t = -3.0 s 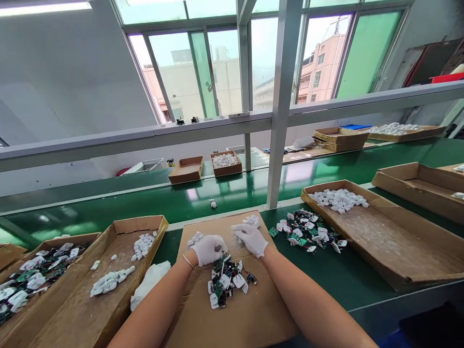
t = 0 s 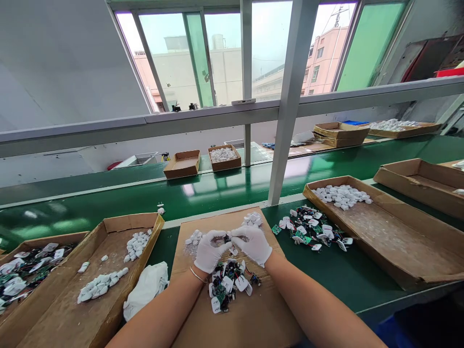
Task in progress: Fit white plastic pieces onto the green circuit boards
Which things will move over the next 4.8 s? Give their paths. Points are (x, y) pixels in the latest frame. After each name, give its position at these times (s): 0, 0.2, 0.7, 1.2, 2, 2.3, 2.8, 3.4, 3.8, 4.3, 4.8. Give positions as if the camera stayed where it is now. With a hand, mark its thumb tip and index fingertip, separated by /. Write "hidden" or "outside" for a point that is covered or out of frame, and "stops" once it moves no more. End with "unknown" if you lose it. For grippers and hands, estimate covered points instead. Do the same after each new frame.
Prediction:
green circuit board with wired white plug: (228, 241) (228, 241) (228, 247) (229, 252) (227, 249) (235, 248) (233, 248) (230, 249) (229, 248) (230, 250) (230, 252)
left hand: (231, 244)/(226, 236) (232, 244)/(228, 236) (233, 250)/(229, 241) (235, 255)/(232, 245) (233, 251)/(231, 244) (233, 252)/(228, 229) (244, 267)/(245, 251) (233, 252)/(236, 239) (233, 250)/(237, 242) stops
right hand: (234, 237)/(228, 237) (233, 237)/(228, 237) (231, 244)/(229, 228) (232, 257)/(229, 250) (230, 252)/(224, 247) (231, 245)/(225, 235) unknown

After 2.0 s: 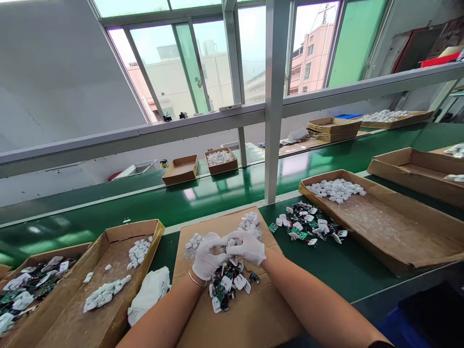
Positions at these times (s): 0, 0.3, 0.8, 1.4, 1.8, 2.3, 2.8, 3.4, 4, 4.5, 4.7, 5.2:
green circuit board with wired white plug: (224, 249) (232, 248) (230, 249) (227, 249) (226, 249) (227, 250) (227, 253) (229, 255) (228, 254) (232, 258) (233, 260) (227, 247)
small white plastic piece: hidden hidden hidden (232, 243) (232, 241) hidden hidden hidden (226, 248) (225, 252) (224, 250) (222, 244)
left hand: (231, 251)/(229, 244) (231, 253)/(225, 230) (241, 266)/(242, 250) (231, 252)/(233, 239) (231, 251)/(234, 242) (230, 252)/(232, 243) (230, 254)/(232, 245) (232, 254)/(235, 246) (232, 258)/(232, 238) (234, 264)/(231, 244) (235, 266)/(234, 241) (226, 250)/(223, 231)
right hand: (227, 253)/(222, 248) (228, 246)/(222, 236) unknown

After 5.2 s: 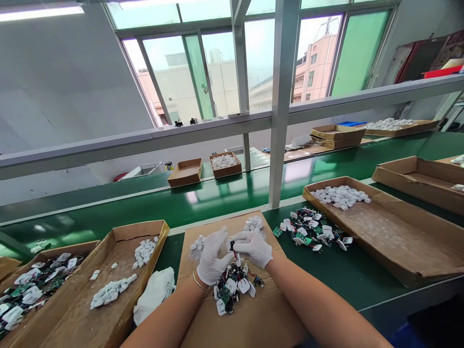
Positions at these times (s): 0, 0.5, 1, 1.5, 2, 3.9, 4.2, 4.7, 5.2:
left hand: (232, 252)/(229, 233) (232, 255)/(234, 236) (232, 256)/(226, 235) (233, 261)/(223, 233) (235, 259)/(229, 241) (233, 256)/(232, 240) (233, 256)/(235, 242) (237, 260)/(237, 245) (235, 253)/(238, 242)
right hand: (233, 248)/(228, 245) (231, 252)/(227, 248) (232, 254)/(227, 248) (233, 257)/(229, 250) (233, 255)/(230, 255) unknown

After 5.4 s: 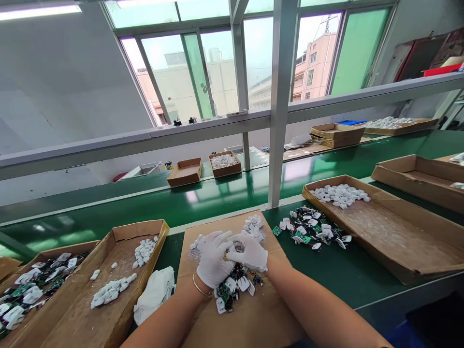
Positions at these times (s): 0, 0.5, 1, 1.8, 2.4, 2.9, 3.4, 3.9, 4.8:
left hand: (231, 253)/(237, 242) (232, 251)/(239, 240) (232, 250)/(233, 239) (229, 250)/(232, 242) (233, 254)/(239, 243) (233, 252)/(235, 240) (240, 256)/(233, 259) (234, 252)/(233, 241) (240, 258)/(239, 242)
right hand: (228, 254)/(226, 249) (229, 250)/(233, 253) (231, 248)/(227, 245) (231, 255)/(225, 246) (229, 254)/(229, 256) (228, 251)/(226, 249) (231, 245)/(220, 249) (230, 247)/(231, 251) (225, 258)/(224, 257)

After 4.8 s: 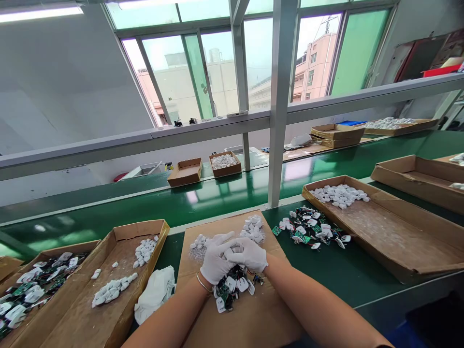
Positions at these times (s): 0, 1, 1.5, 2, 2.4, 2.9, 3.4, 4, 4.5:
green circuit board with wired white plug: (236, 251) (246, 250) (234, 229) (208, 220) (185, 213) stops
left hand: (240, 258)/(239, 242) (236, 253)/(231, 237) (220, 224)/(216, 221) (220, 206)/(215, 204) (221, 245)/(223, 241) (232, 235)/(230, 230) (232, 235)/(229, 229) (233, 236)/(231, 230) (232, 236)/(227, 226)
right hand: (225, 257)/(224, 256) (228, 242)/(231, 254) unknown

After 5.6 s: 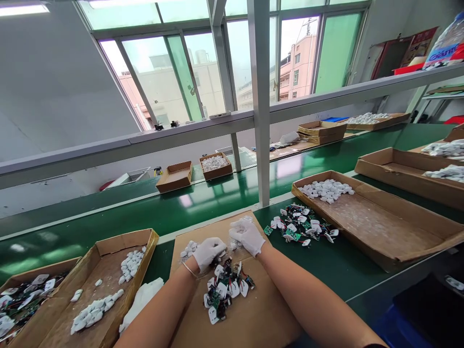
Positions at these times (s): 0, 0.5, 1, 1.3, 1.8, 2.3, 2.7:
green circuit board with wired white plug: (218, 259) (221, 250) (223, 242) (224, 250) (224, 252) (220, 241) (223, 243)
right hand: (229, 232)/(230, 226) (228, 240)/(224, 237) (223, 251)/(223, 243) (226, 259)/(222, 245) (227, 256)/(220, 236) unknown

